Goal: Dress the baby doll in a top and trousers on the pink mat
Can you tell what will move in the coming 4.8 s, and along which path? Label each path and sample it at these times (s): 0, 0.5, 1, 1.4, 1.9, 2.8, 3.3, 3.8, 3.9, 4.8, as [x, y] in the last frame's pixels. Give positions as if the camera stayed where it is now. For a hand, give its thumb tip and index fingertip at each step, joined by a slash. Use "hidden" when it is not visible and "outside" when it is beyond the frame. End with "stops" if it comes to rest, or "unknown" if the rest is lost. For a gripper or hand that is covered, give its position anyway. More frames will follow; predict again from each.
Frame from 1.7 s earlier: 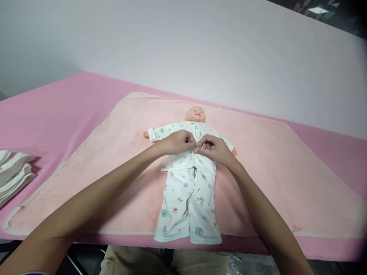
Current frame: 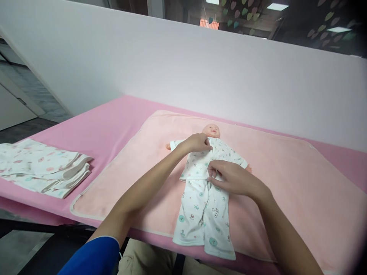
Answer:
left hand: [212, 149]/[206, 150] [212, 150]/[204, 148] [212, 149]/[210, 151] [214, 148]/[211, 151] [213, 149]/[210, 151] [210, 148]/[208, 148] [211, 157]/[209, 148] [207, 142]/[208, 136] [208, 138]/[210, 136] [214, 137]/[212, 139]
right hand: [213, 174]/[215, 175] [217, 148]/[216, 148] [215, 148]/[217, 147] [216, 148]/[216, 146] [214, 149]/[217, 148] [215, 149]/[219, 147] [212, 168]/[218, 168] [218, 142]/[216, 138] [217, 141]/[215, 139] [213, 139]/[214, 136]

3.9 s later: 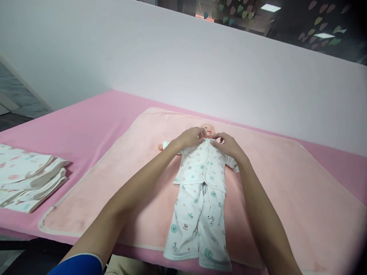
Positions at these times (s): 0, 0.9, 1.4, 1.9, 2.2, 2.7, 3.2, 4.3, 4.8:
left hand: [203, 140]/[205, 137] [209, 139]/[207, 141] [210, 138]/[207, 139] [207, 141]/[205, 136] [208, 140]/[204, 136] [174, 137]/[173, 136] [179, 186]/[178, 179] [190, 251]/[190, 224] outside
right hand: [212, 143]/[210, 140] [208, 140]/[209, 137] [209, 140]/[210, 138] [208, 140]/[209, 138] [208, 140]/[210, 138] [239, 155]/[241, 156] [224, 202]/[225, 195] [227, 245]/[218, 220] [235, 248]/[235, 244]

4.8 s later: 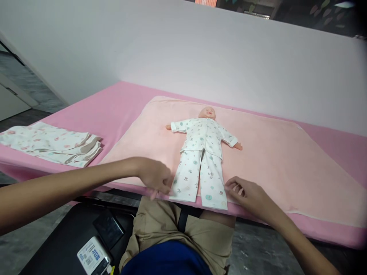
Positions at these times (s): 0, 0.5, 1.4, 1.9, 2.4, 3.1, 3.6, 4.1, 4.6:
left hand: [180, 194]/[160, 194] [206, 135]/[200, 136] [203, 135]/[199, 137] [205, 134]/[201, 135] [207, 124]/[201, 127] stops
right hand: [225, 186]/[227, 188] [208, 135]/[207, 135] [206, 138]/[209, 139] [207, 133]/[209, 133] [205, 125]/[208, 129] [207, 127]/[209, 129] stops

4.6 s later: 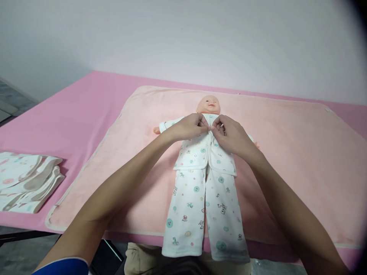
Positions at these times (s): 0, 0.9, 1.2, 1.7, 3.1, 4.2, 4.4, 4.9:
white patterned baby top: [206, 143] [206, 142] [206, 143] [207, 143] [206, 143] [207, 134] [206, 137] [205, 133]
left hand: [211, 130]/[206, 131] [210, 121]/[201, 124] [210, 118]/[199, 121] [209, 117]/[200, 121] [210, 115]/[204, 120] [197, 148]/[193, 148] [150, 136]/[151, 143] [177, 119]/[173, 121]
right hand: [213, 129]/[215, 130] [212, 120]/[214, 121] [209, 117]/[212, 118] [209, 119]/[212, 118] [214, 114]/[213, 116] [228, 150]/[234, 157] [266, 158]/[273, 167] [241, 129]/[240, 131]

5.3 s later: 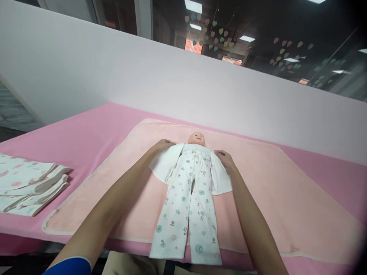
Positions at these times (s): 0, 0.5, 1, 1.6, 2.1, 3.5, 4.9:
white patterned baby trousers: [190, 200] [190, 200] [190, 200] [190, 200] [191, 210] [191, 235] hidden
left hand: [178, 146]/[175, 147] [178, 145]/[177, 146] [178, 142]/[175, 142] [179, 145]/[181, 137] [194, 167]/[187, 162] [175, 250]/[175, 210] [215, 137]/[192, 132]
right hand: [214, 152]/[215, 153] [218, 153]/[219, 153] [217, 155]/[219, 154] [210, 154]/[211, 150] [200, 167]/[208, 170] [202, 253]/[208, 222] [286, 168]/[267, 155]

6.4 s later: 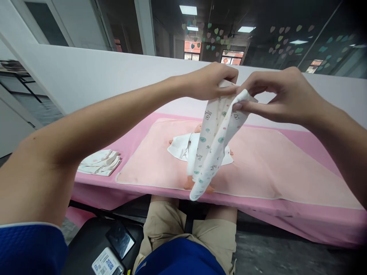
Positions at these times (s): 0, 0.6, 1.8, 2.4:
white patterned baby trousers: [217, 134] [222, 127] [207, 122] [212, 120]
left hand: [239, 88]/[231, 91] [238, 74]/[232, 85] [211, 75]/[213, 75] [216, 78]/[218, 74]
right hand: [235, 110]/[241, 101] [223, 85]/[233, 91] [217, 89]/[223, 91] [205, 80]/[214, 87]

